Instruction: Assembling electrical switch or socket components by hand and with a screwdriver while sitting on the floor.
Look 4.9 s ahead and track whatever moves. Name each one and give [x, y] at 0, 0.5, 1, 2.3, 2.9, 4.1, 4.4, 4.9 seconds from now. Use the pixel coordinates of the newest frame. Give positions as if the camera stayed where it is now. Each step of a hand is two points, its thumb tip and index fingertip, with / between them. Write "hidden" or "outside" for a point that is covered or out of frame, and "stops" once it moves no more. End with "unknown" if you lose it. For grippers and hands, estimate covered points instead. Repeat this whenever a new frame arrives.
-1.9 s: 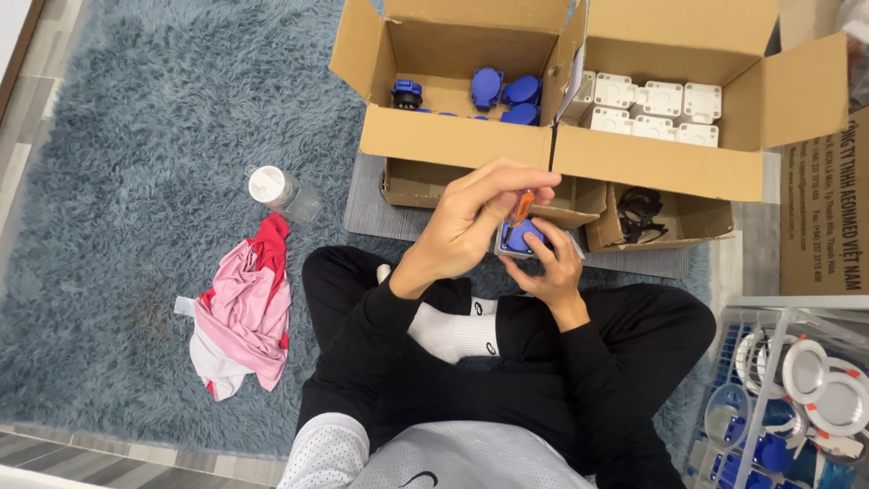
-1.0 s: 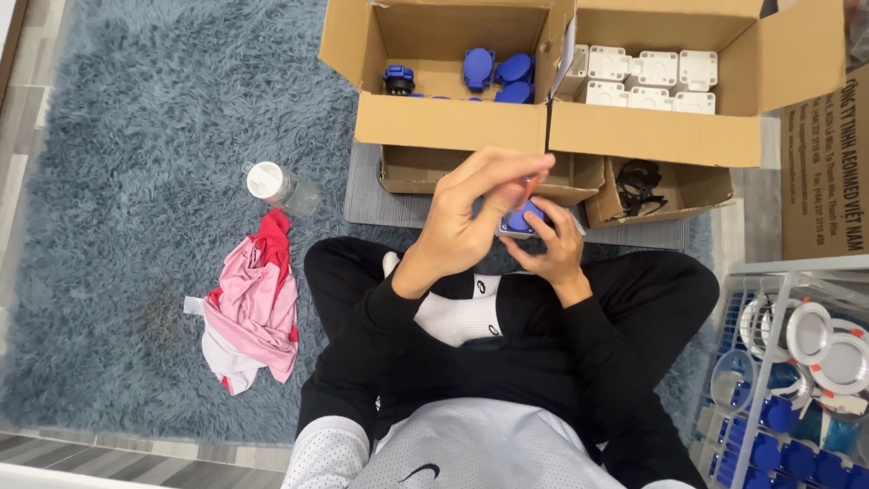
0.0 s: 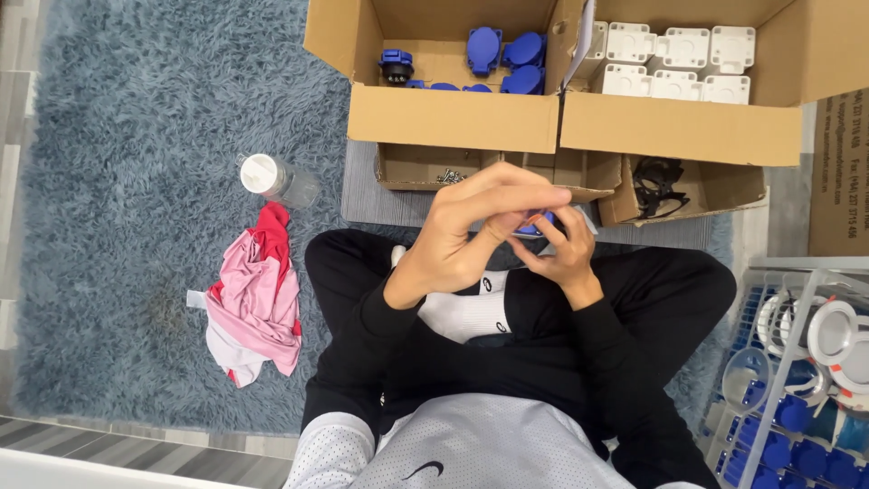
orange-handled screwdriver: [531, 215] [522, 212] [531, 217] [528, 219] [530, 212] [504, 212] [370, 189] [401, 151]
left hand: [525, 214]/[563, 192] [535, 220]/[559, 178] [556, 227]/[568, 191] [538, 224]/[565, 196] [553, 222]/[563, 183] [522, 225]/[509, 186] [391, 215]/[295, 195] [420, 162]/[369, 150]

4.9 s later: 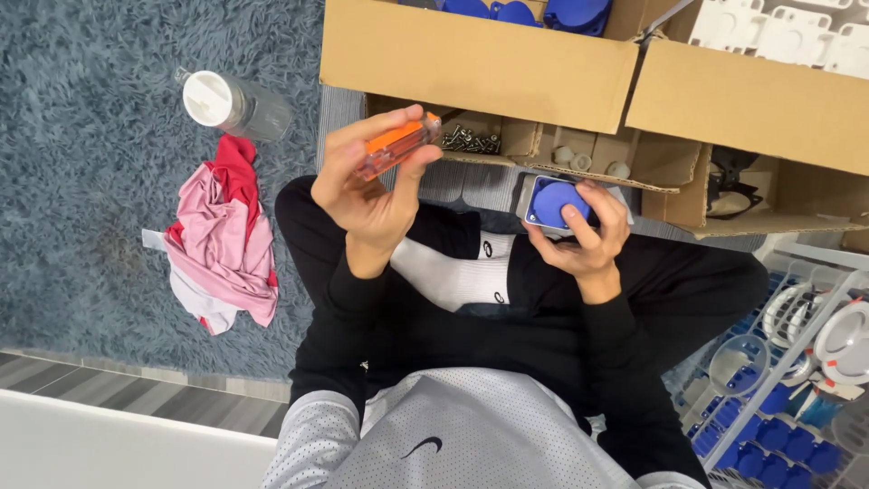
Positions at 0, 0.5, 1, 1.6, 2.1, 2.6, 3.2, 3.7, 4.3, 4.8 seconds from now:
orange-handled screwdriver: [405, 140] [341, 233] [358, 321] [407, 309] [411, 300] [411, 292] [410, 291] [407, 292] [374, 319] [332, 302]
small metal screw: hidden [489, 174] [526, 333] [529, 282] [527, 277] [523, 278] [521, 278] [517, 289] [509, 326] [488, 294]
left hand: [430, 150]/[355, 145] [358, 243]/[228, 268] [348, 335]/[249, 307] [397, 309]/[320, 278] [400, 300]/[327, 268] [404, 293]/[336, 260] [404, 292]/[339, 261] [399, 292]/[333, 260] [377, 332]/[282, 303] [334, 315]/[190, 305]
right hand: [528, 219]/[566, 210] [529, 223]/[565, 210] [538, 295]/[558, 263] [539, 293]/[537, 271] [536, 286]/[535, 275] [531, 285]/[530, 275] [525, 284]/[525, 273] [516, 294]/[519, 288] [518, 297]/[534, 279] [524, 212]/[566, 194]

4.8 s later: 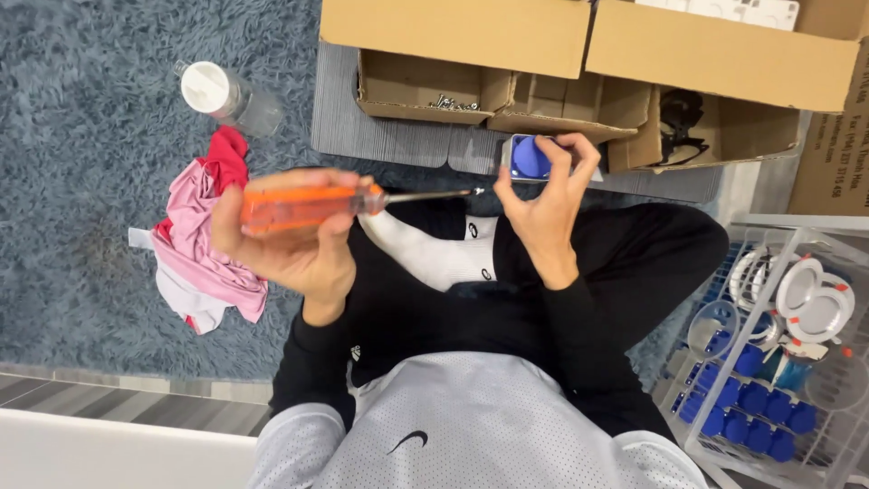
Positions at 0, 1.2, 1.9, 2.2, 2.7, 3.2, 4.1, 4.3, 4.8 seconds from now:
orange-handled screwdriver: [339, 202] [555, 133] [567, 149] [548, 151] [546, 129] [545, 120] [543, 133] [541, 119] [549, 120]
blue-capped socket with white base: [531, 159] [534, 185] [534, 178] [535, 181] [531, 177] stops
left hand: [340, 219]/[215, 190] [590, 149]/[587, 103] [562, 155]/[606, 119] [576, 181]/[603, 107] [564, 153]/[595, 73] [561, 134]/[594, 68] [532, 111]/[595, 71] [573, 141]/[580, 51] [553, 129]/[587, 54]
right hand: [503, 167]/[538, 142] [518, 190]/[533, 173] [517, 192]/[530, 168] [511, 190]/[528, 166] stops

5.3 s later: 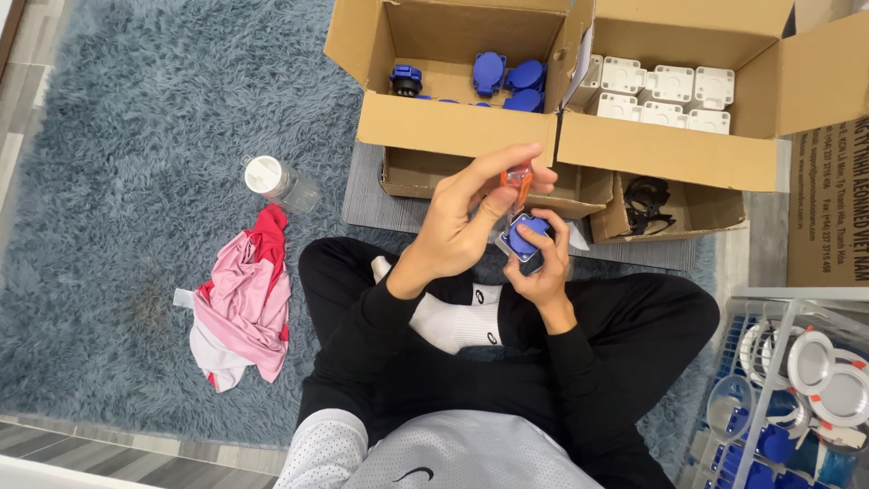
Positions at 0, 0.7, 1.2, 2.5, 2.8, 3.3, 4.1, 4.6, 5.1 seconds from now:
orange-handled screwdriver: [517, 186] [523, 197] [519, 194] [520, 197] [515, 194] [518, 193] [525, 192] [526, 196] [545, 191]
left hand: [522, 192]/[544, 150] [535, 205]/[554, 162] [531, 200]/[545, 157] [521, 195]/[548, 160] [528, 205]/[539, 159] [532, 202]/[543, 159] [541, 206]/[541, 154] [521, 181]/[561, 162] [531, 165]/[581, 168]

